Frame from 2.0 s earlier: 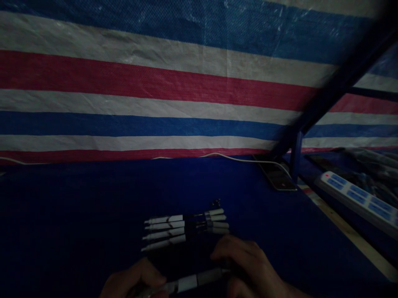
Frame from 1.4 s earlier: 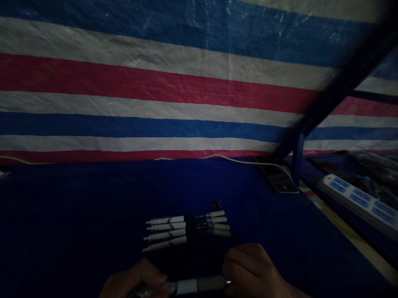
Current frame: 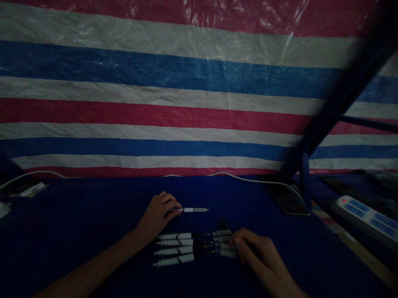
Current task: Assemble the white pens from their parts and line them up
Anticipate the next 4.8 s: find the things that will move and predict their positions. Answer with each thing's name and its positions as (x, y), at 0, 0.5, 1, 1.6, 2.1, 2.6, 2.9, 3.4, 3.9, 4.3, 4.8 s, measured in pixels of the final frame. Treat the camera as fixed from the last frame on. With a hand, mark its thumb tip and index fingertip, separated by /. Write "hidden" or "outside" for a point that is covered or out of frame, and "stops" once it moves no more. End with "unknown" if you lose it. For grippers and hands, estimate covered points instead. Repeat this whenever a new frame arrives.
white pen barrel: (178, 260) (178, 260) (178, 260) (181, 260) (182, 268) (192, 272) (191, 275) (190, 284) (189, 286) stops
grey pen grip: (228, 252) (228, 252) (228, 252) (227, 259) (226, 259) (223, 272) (222, 273) (220, 278) (220, 283) stops
left hand: (180, 211)/(182, 205) (180, 211)/(183, 204) (162, 249)/(169, 239) (159, 267)/(170, 262) (160, 268)/(167, 269) (170, 266)/(175, 269) (173, 277)/(175, 271) (171, 284)/(171, 284) stops
right hand: (234, 236)/(232, 253) (234, 236)/(234, 254) (242, 254)/(236, 252) (240, 262)/(233, 267) (238, 263)/(233, 267) (232, 275)/(227, 271) (233, 277)/(227, 279) (233, 283)/(224, 272) (231, 285)/(228, 290) (232, 289)/(228, 295) (234, 290)/outside

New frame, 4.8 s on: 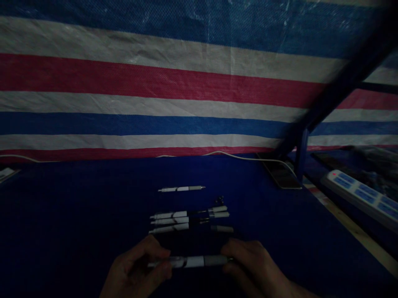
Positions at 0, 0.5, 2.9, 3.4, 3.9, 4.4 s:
white pen barrel: (186, 262) (184, 252) (185, 263) (185, 263) (188, 250) (179, 189)
grey pen grip: (215, 261) (213, 249) (213, 261) (213, 261) (215, 250) (195, 188)
right hand: (231, 263)/(224, 274) (226, 252)/(221, 249) (231, 258)/(222, 260) (232, 264)/(221, 263) (235, 253)/(223, 250) (237, 220)/(228, 224)

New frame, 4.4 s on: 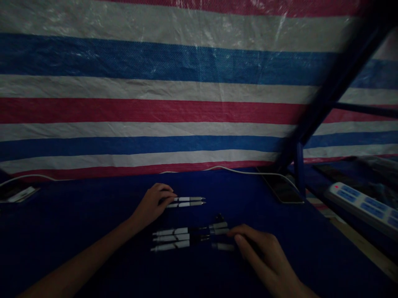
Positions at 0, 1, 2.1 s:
left hand: (175, 196)/(177, 191) (157, 244)/(165, 235) (157, 252)/(160, 253)
right hand: (234, 235)/(227, 240) (242, 247)/(235, 243) (238, 246)/(235, 252)

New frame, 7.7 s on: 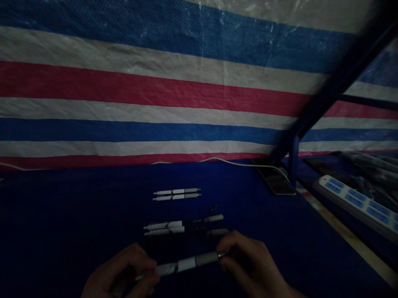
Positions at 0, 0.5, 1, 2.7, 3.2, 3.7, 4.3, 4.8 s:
white pen barrel: (178, 267) (182, 277) (182, 262) (170, 203) stops
grey pen grip: (206, 258) (211, 270) (210, 261) (187, 200) stops
right hand: (222, 256)/(219, 254) (219, 263)/(229, 291) (223, 242)/(232, 288) unknown

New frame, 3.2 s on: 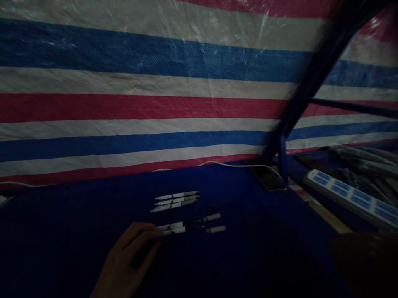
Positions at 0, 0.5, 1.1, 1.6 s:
left hand: (161, 243)/(165, 236) (157, 241)/(162, 232) (149, 246)/(167, 237) (139, 254)/(160, 239)

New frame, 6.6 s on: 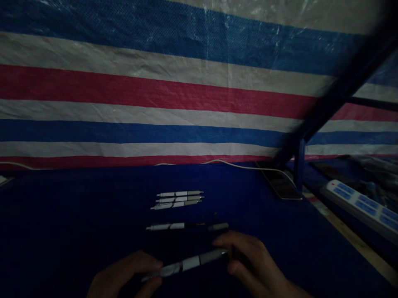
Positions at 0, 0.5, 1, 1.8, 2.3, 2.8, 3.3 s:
white pen barrel: (182, 266) (187, 273) (185, 259) (177, 191) (175, 188) stops
white pen barrel: (170, 226) (170, 226) (170, 226) (170, 226) (170, 226) (168, 227) (172, 235)
grey pen grip: (211, 256) (214, 269) (213, 256) (191, 190) stops
right hand: (226, 262)/(219, 259) (219, 245)/(239, 289) (223, 231)/(238, 284) (228, 220)/(230, 252) (235, 226)/(225, 218) (233, 222)/(227, 224) (231, 225)/(226, 225)

